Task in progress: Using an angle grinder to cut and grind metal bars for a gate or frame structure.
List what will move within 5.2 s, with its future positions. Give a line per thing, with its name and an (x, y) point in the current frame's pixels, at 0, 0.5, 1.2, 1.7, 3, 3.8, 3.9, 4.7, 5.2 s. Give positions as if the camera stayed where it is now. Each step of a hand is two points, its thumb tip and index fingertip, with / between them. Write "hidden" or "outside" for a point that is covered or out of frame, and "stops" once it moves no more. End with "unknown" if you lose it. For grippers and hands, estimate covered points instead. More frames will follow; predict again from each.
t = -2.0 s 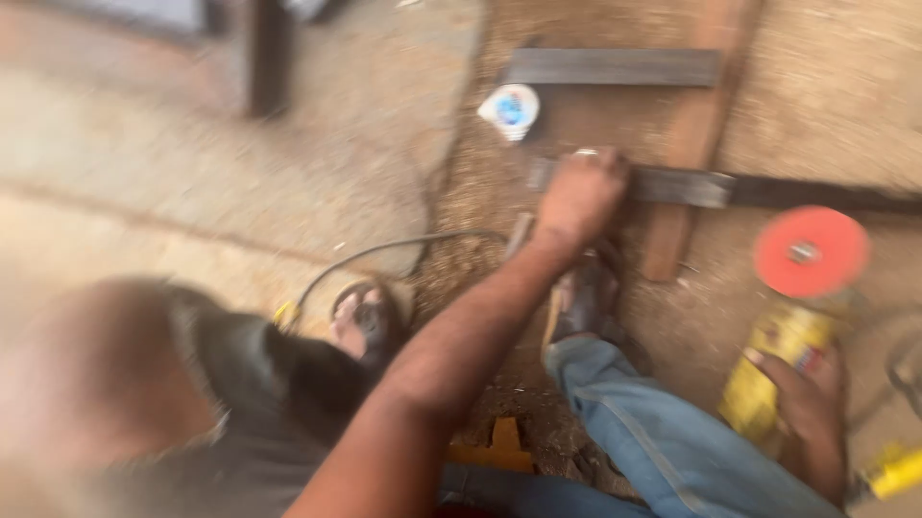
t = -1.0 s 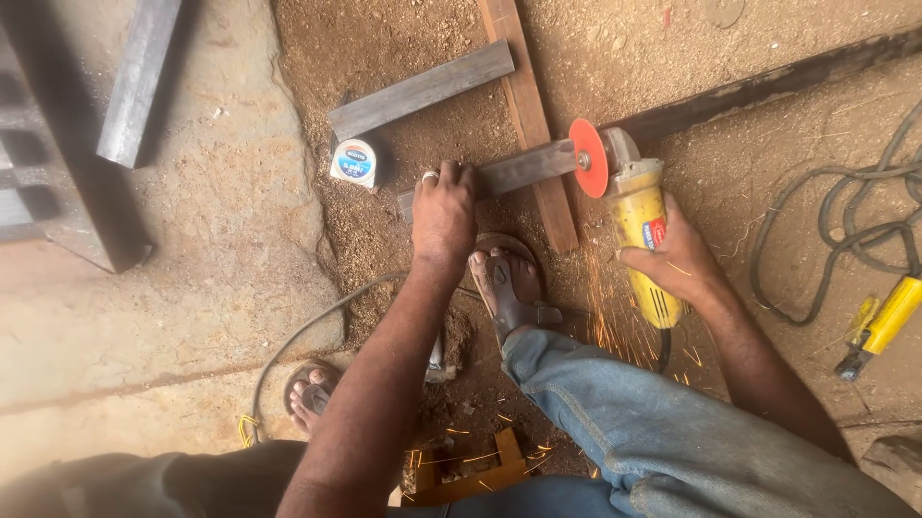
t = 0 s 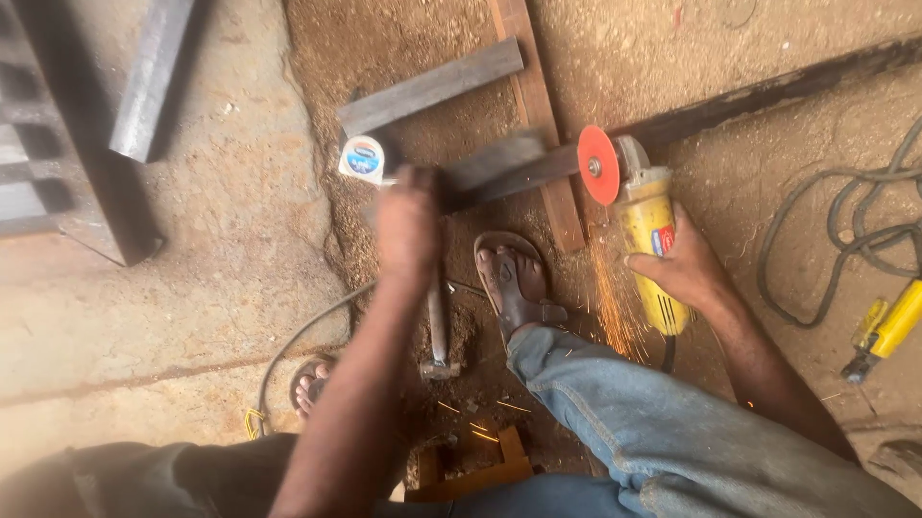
short grey steel tube piece: (461, 176) (350, 195) stops
left hand: (410, 205)/(425, 177) (434, 217)/(438, 187) (470, 220)/(466, 196) (471, 224)/(466, 199) (478, 226)/(468, 194) stops

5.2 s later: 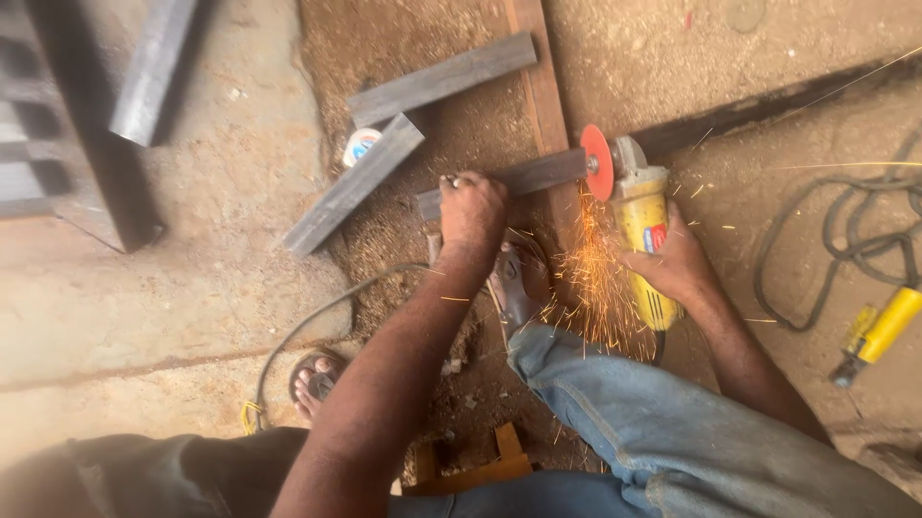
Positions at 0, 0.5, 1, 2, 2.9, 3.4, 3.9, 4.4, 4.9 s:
yellow angle grinder with red disc: (643, 227) (643, 223) (638, 225) (650, 230) (690, 258) stops
long dark square steel tube: (706, 121) (757, 95) stops
short grey steel tube piece: (353, 184) (353, 184) (353, 184) (353, 184) (353, 184) (353, 184) (353, 184) (353, 184) (390, 160)
short grey steel tube piece: (442, 79) (442, 79) (442, 79) (442, 79) (442, 79) (442, 79) outside (118, 8) (96, 30)
short grey steel tube piece: hidden (504, 179) (501, 179) (499, 177) (355, 37) outside outside stops
left hand: (484, 219)/(475, 182) (483, 212)/(476, 179) (473, 214)/(472, 180) (477, 204)/(473, 186) (315, 68)/(327, 64) (448, 17)/(439, 30) (227, 7)/(219, 2) (121, 30)/(100, 37) (435, 119)/(395, 84)
right hand: (626, 256)/(652, 205) (625, 251)/(653, 203) (620, 255)/(650, 210) (631, 266)/(646, 232) (667, 284)/(688, 245) (672, 287)/(688, 255) (664, 279)/(679, 263) (660, 285)/(680, 259) (668, 291)/(686, 265)

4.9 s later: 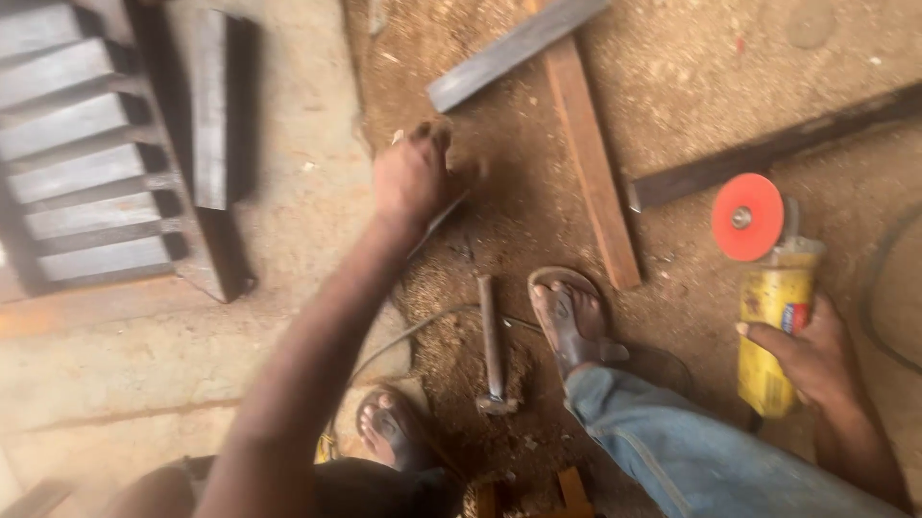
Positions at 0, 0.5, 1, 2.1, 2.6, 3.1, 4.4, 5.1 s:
yellow angle grinder with red disc: (771, 292) (793, 297) (849, 310) (778, 280) (789, 289) (780, 287) (686, 271) (677, 252)
long dark square steel tube: (778, 145) (778, 145) (883, 131) (675, 169) (626, 196) (592, 207) (719, 159) (726, 164)
short grey steel tube piece: (439, 209) (542, 177) (664, 204) (498, 232) (529, 218) (524, 216) (527, 220) (526, 224)
left hand: (479, 168)/(442, 140) (554, 192)/(552, 147) (678, 209)/(694, 162) (500, 241)/(499, 216) (523, 239)/(518, 206) (524, 231)/(515, 204) (510, 239)/(508, 207) (511, 245)/(508, 210)
right hand: (746, 327)/(767, 296) (766, 327)/(788, 294) (815, 335)/(842, 302) (758, 318)/(772, 284) (767, 311)/(794, 285) (760, 306)/(784, 275) (676, 307)/(690, 249) (665, 286)/(692, 225)

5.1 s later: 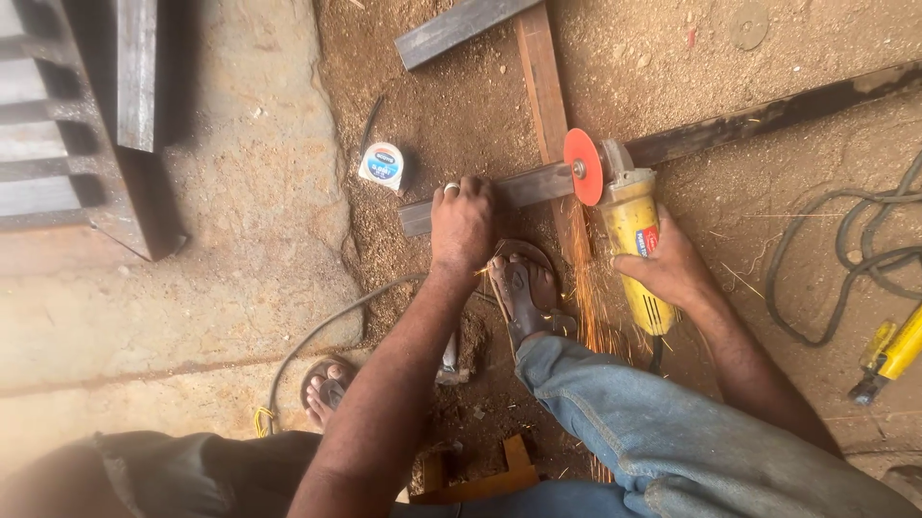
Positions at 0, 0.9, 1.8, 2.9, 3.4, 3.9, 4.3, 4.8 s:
yellow angle grinder with red disc: (630, 230) (680, 270) (672, 266) (667, 255) (665, 251) (666, 249) (665, 249) (672, 253)
long dark square steel tube: (691, 138) (715, 143) (719, 142) (716, 144) (715, 144) (716, 146) stops
short grey steel tube piece: (493, 197) (459, 147) stops
left hand: (477, 216)/(477, 181) (516, 211)/(519, 175) (504, 225)/(516, 172) (502, 225)/(514, 176) (503, 227)/(514, 176) (505, 225)/(511, 190) (526, 208)/(521, 196) (521, 208)/(518, 188)
right hand: (618, 261)/(643, 207) (661, 292)/(676, 257) (657, 295)/(687, 242) (649, 284)/(681, 233) (650, 281)/(683, 230) (647, 279)/(678, 230) (649, 276)/(680, 226) (654, 282)/(683, 233)

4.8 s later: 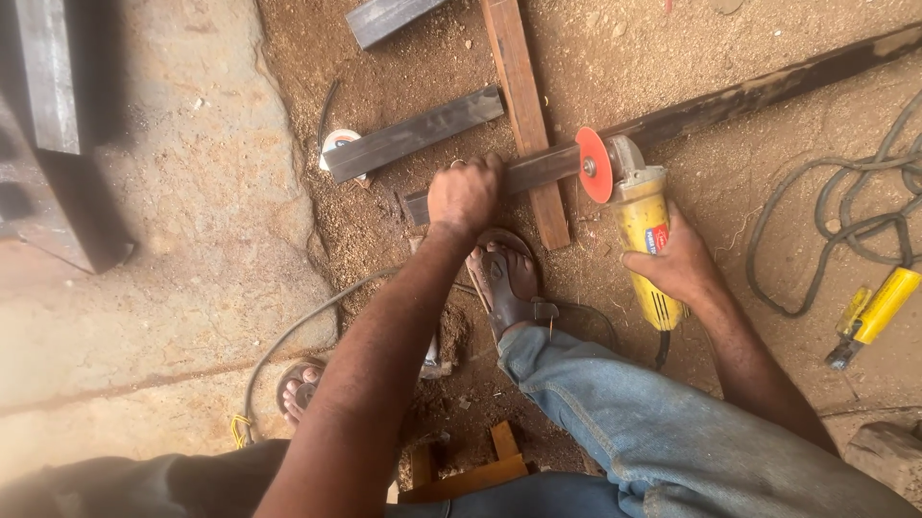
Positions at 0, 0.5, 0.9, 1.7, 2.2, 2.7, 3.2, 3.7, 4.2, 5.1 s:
yellow angle grinder with red disc: (643, 227) (644, 220) (646, 220) (659, 248) (661, 246) (636, 232) (626, 223) (624, 218) (622, 211) (647, 207)
long dark square steel tube: (677, 119) (676, 123) (677, 126) (675, 121) (675, 94) (670, 96) (665, 97) (663, 97) (668, 98) (740, 55)
left hand: (486, 191)/(482, 170) (493, 187)/(482, 174) (491, 184)/(486, 170) (483, 184)/(488, 165) (475, 192)/(454, 174) (447, 173)/(449, 163) (447, 182)/(445, 161) (448, 181)/(446, 164) (449, 178)/(446, 164) (446, 171)/(443, 165)
right hand: (626, 259)/(652, 207) (631, 255)/(656, 204) (630, 253)/(651, 196) (644, 278)/(656, 238) (646, 272)/(658, 230) (624, 259)/(636, 209) (612, 253)/(626, 206) (611, 250)/(630, 198) (610, 246)/(630, 196) (627, 244)/(640, 200)

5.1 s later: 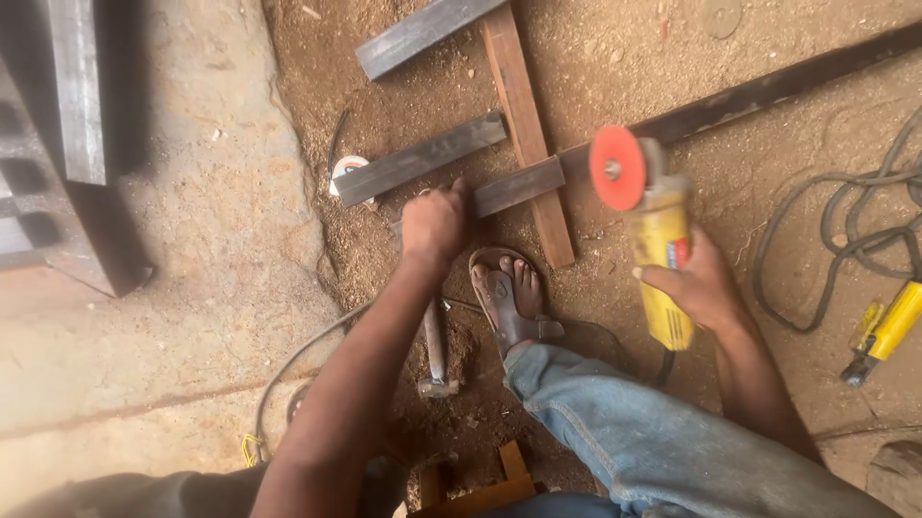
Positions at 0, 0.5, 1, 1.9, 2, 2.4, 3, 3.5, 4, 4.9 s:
yellow angle grinder with red disc: (657, 235) (690, 237) (694, 250) (772, 269) (770, 267) (738, 274) (721, 250) (723, 248) (717, 247) (701, 247)
long dark square steel tube: (749, 96) (749, 96) (749, 96) (771, 86) (755, 92) (711, 131) (590, 153) (576, 162) (578, 160) (567, 159)
short grey steel tube piece: (419, 158) (419, 158) (436, 135) (663, 131) (641, 139) (503, 199) (475, 193) stops
short grey steel tube piece: (483, 199) (458, 36) (464, 47) stops
left hand: (459, 200)/(456, 195) (441, 81)/(423, 43) (397, 166)/(397, 136) (616, 148)/(613, 130) (592, 161)/(590, 151) (464, 220)/(468, 191) (486, 196)/(478, 168) (484, 197)/(477, 173) (485, 204)/(476, 175) (481, 196)/(476, 171)
right hand: (638, 272)/(651, 227) (672, 271)/(683, 239) (674, 282)/(689, 247) (742, 299)/(761, 262) (742, 296)/(760, 262) (717, 298)/(729, 271) (705, 275)/(724, 249) (706, 274)/(726, 253) (701, 275)/(719, 243) (687, 273)/(705, 243)

